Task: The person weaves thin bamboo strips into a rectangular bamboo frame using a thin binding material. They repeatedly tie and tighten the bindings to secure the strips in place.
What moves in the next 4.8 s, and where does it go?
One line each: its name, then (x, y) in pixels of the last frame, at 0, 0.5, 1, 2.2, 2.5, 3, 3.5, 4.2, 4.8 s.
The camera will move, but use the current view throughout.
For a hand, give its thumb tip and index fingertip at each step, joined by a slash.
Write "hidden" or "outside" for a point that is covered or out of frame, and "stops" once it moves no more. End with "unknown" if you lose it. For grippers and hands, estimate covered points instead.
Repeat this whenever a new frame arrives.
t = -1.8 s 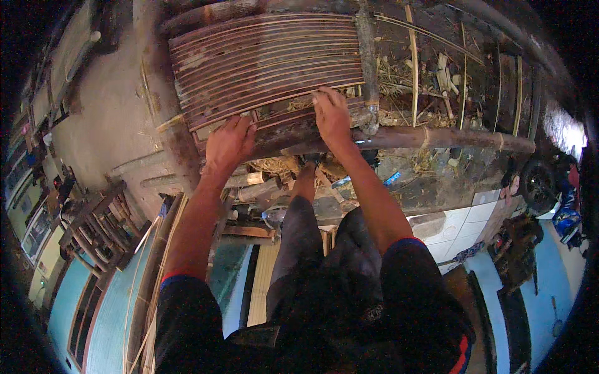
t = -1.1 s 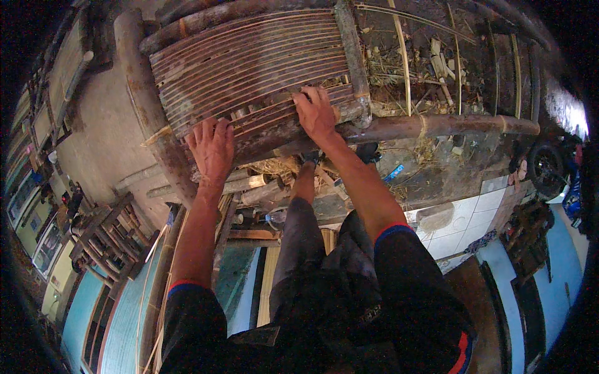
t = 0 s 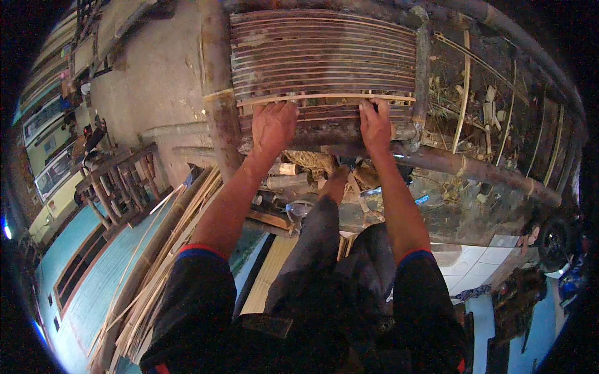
thin binding strip: hidden (346, 130) (321, 120) (309, 111) (307, 110) (325, 108) (304, 120) (319, 109) (342, 123)
left hand: (293, 115)/(291, 114) (302, 115)/(294, 110) (288, 106)/(289, 107) (300, 104)/(299, 102) (299, 106)/(300, 99) (303, 108)/(295, 108) (301, 121)/(301, 116) (299, 115)/(299, 105) (296, 115)/(296, 104)
right hand: (362, 109)/(363, 102) (378, 146)/(375, 148) (352, 122)/(359, 109) (301, 100)/(299, 111) (303, 100)/(301, 105) (342, 108)/(350, 108) (309, 119)/(309, 115) (376, 118)/(396, 102) (430, 164)/(454, 125)

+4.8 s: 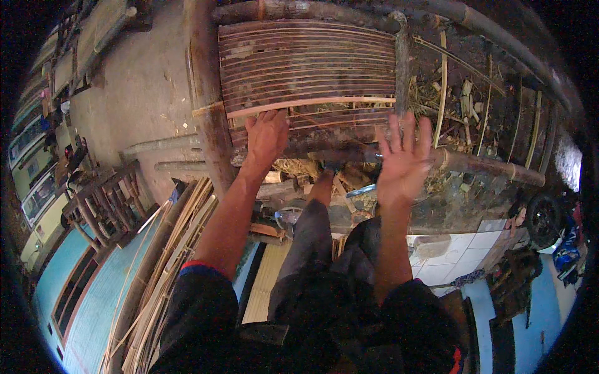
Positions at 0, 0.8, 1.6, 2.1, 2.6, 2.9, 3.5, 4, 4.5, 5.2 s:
thin binding strip: (332, 129) (389, 168) (367, 153) (298, 124) (293, 113) (296, 118) (297, 134) hidden hidden hidden
thin binding strip: hidden hidden hidden hidden hidden hidden hidden hidden (351, 108) (378, 119)
left hand: (285, 124)/(284, 112) (284, 124)/(284, 110) (283, 122)/(280, 122) (283, 122)/(278, 124) (283, 123)/(281, 123) (282, 126)/(280, 125) (284, 128)/(282, 124) (314, 136)/(320, 123) (340, 116)/(340, 109) (351, 115)/(342, 107)
right hand: (421, 162)/(438, 124) (512, 245)/(541, 182) (474, 225)/(473, 226) (336, 136)/(350, 122) (311, 100)/(306, 109) (316, 102)/(314, 117) (312, 144)/(312, 137) (375, 114)/(379, 107) (376, 113)/(378, 106) (414, 134)/(414, 132)

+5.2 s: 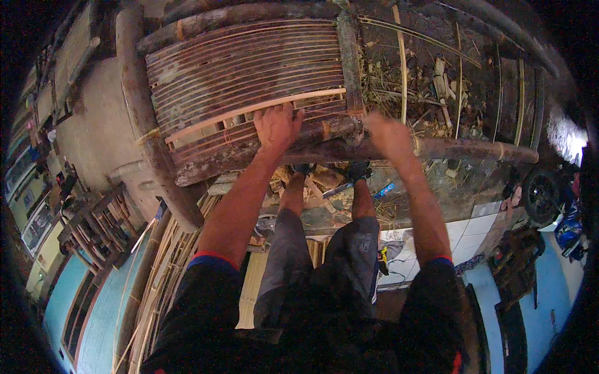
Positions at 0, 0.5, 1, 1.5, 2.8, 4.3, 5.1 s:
thin binding strip: (329, 114) (320, 105) (298, 114) (301, 106) (291, 143) (294, 119) (293, 112)
left hand: (297, 115)/(287, 107) (287, 106)/(283, 119) (295, 101)/(279, 113) (297, 109)/(285, 107) (296, 117)/(294, 121) (288, 115)/(282, 112) (284, 123)/(287, 117)
right hand: (372, 124)/(374, 122) (364, 115)/(371, 103) (291, 106)/(291, 113) (306, 109)/(312, 109) (277, 196)/(292, 150) (298, 123)/(308, 119) (299, 105)/(295, 112)

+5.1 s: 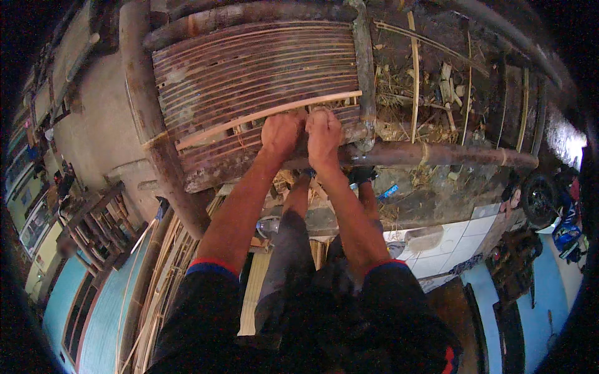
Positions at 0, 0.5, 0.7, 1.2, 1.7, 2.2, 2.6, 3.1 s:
thin binding strip: (306, 116) hidden hidden hidden hidden (320, 103) (320, 99) (347, 96)
left hand: (297, 127)/(299, 120) (278, 122)/(278, 110) (277, 118)/(274, 108) (280, 120)/(277, 115) (287, 116)/(280, 114) (287, 115)/(281, 112) (301, 115)/(293, 112) (310, 111)/(297, 111)
right hand: (314, 110)/(309, 117) (325, 108)/(326, 98) (323, 110)/(324, 101) (323, 109)/(323, 100) (323, 112)/(323, 102) (323, 114)/(324, 101) (328, 107)/(329, 99) (391, 97)/(395, 93)

